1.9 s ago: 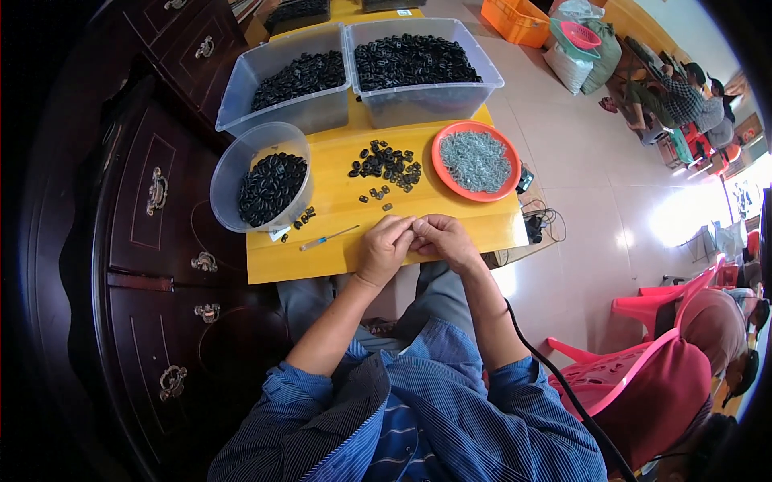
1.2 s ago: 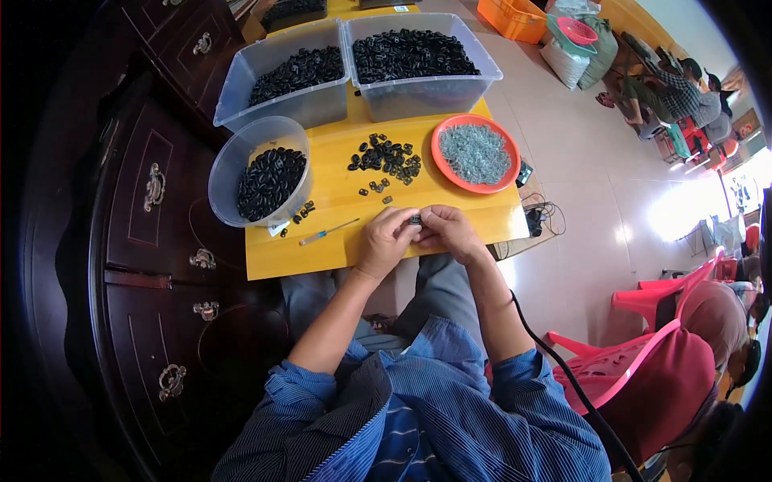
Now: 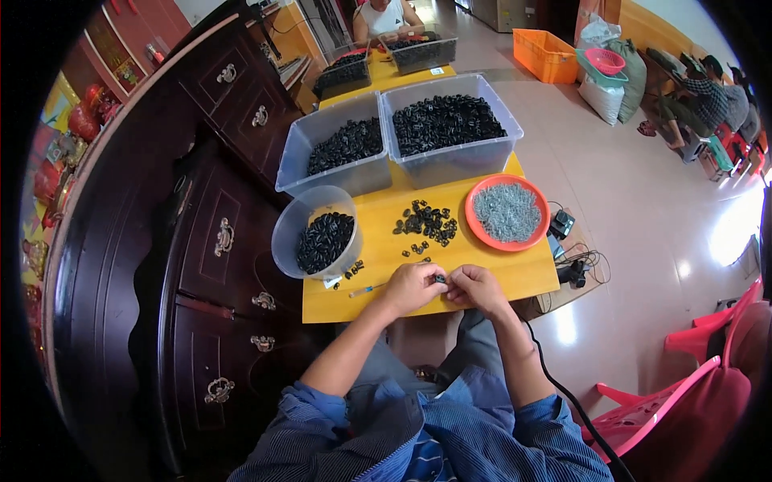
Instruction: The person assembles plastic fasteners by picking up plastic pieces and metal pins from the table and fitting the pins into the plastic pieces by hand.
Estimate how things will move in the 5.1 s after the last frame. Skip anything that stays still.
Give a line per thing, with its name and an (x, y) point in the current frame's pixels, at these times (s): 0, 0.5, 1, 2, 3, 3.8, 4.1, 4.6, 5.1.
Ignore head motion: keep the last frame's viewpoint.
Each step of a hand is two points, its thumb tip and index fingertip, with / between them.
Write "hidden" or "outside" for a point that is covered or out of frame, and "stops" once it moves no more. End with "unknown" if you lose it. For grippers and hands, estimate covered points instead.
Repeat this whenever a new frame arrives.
left hand: (443, 282)/(442, 271) (353, 175)/(350, 153) (297, 293)/(300, 290) (309, 304)/(318, 312) (301, 305)/(310, 309) (319, 328)/(318, 322) (332, 346)/(332, 342) (355, 340)/(346, 326) (368, 305)/(359, 307)
right hand: (455, 274)/(451, 283) (456, 273)/(450, 283) (575, 246)/(565, 247) (547, 248)/(554, 248) (524, 276)/(518, 268) outside outside (496, 255)/(483, 264) (439, 281)/(443, 281)

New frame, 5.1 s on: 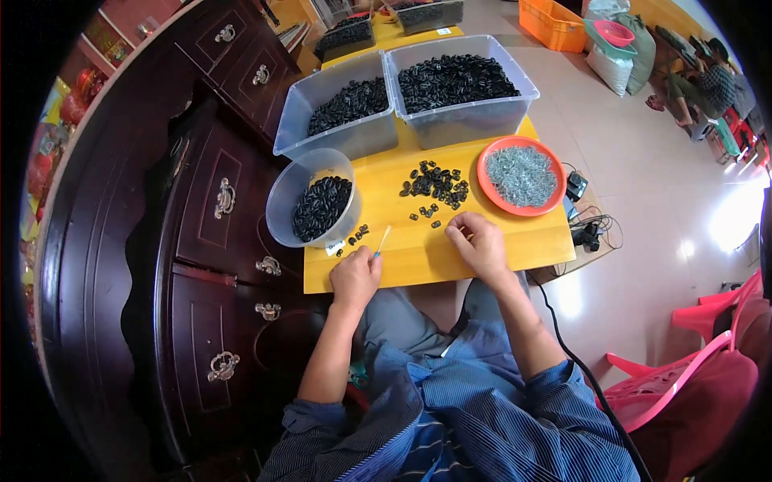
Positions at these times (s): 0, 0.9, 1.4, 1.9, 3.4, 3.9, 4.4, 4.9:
small blue-handled screwdriver: (379, 251) (378, 228) (370, 237) stops
black plastic fastener piece: (435, 224) (479, 231) (502, 236) hidden hidden hidden hidden hidden
small metal pin: hidden hidden hidden hidden (490, 218) (476, 235) hidden hidden
left hand: (378, 257)/(369, 260) (423, 251)/(420, 238) (478, 220)/(480, 206) (496, 213)/(499, 199) (487, 218)/(486, 218) (470, 235)/(470, 233) (465, 244)/(463, 249) (464, 243)/(466, 249)
right hand: (451, 229)/(455, 230) (449, 227)/(455, 226) (504, 240)/(504, 236) (506, 235)/(507, 228) (508, 231)/(503, 234) (482, 236)/(476, 242) (474, 246)/(476, 249) (472, 248)/(474, 253)

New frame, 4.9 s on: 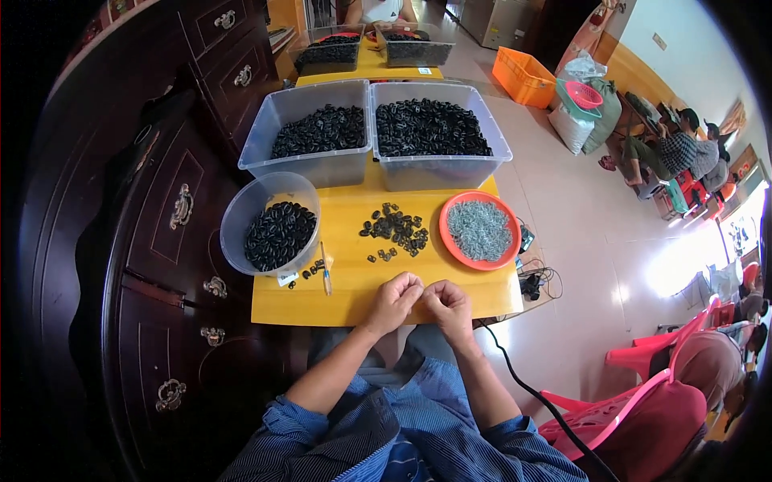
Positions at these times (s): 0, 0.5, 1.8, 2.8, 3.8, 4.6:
black plastic fastener piece: hidden hidden hidden (411, 287) (411, 287) (429, 278)
left hand: (419, 287)/(420, 292) (420, 289)/(419, 296) (401, 279)/(404, 282) (406, 280)/(408, 283) (408, 284)/(408, 285) (413, 258)/(411, 246)
right hand: (426, 292)/(427, 297) (446, 280)/(445, 283) (427, 277)/(426, 276) (419, 284)/(415, 284) (417, 286)/(414, 283) (433, 278)/(431, 273)

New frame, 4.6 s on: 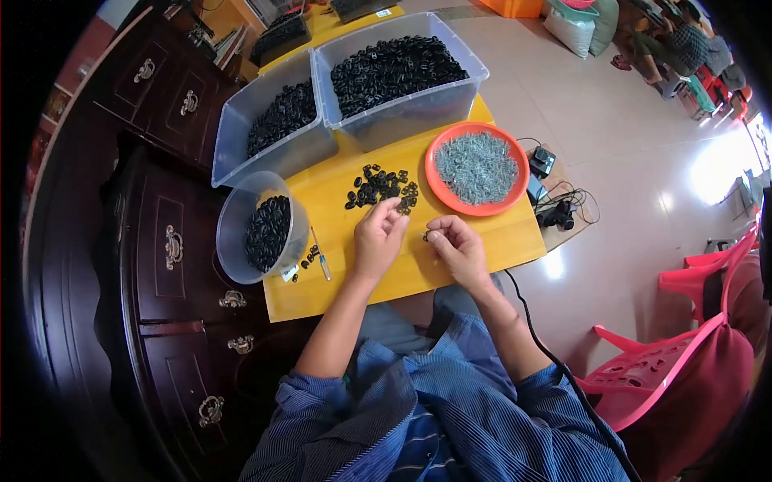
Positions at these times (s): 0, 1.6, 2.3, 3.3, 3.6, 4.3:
black plastic fastener piece: (427, 235) (426, 237) (427, 237) (423, 227) (426, 239) (411, 250)
black plastic fastener piece: hidden (391, 229) (391, 241) (396, 243) (398, 244) (405, 251)
left hand: (405, 217)/(401, 204) (386, 233)/(389, 226) (387, 238)/(390, 232) (433, 273)/(439, 260) (397, 253)/(399, 237) (404, 259)/(407, 242)
right hand: (431, 234)/(430, 229) (430, 236)/(430, 233) (432, 237)/(430, 233) (429, 224)/(427, 220) (431, 234)/(429, 229) (417, 250)/(414, 242)

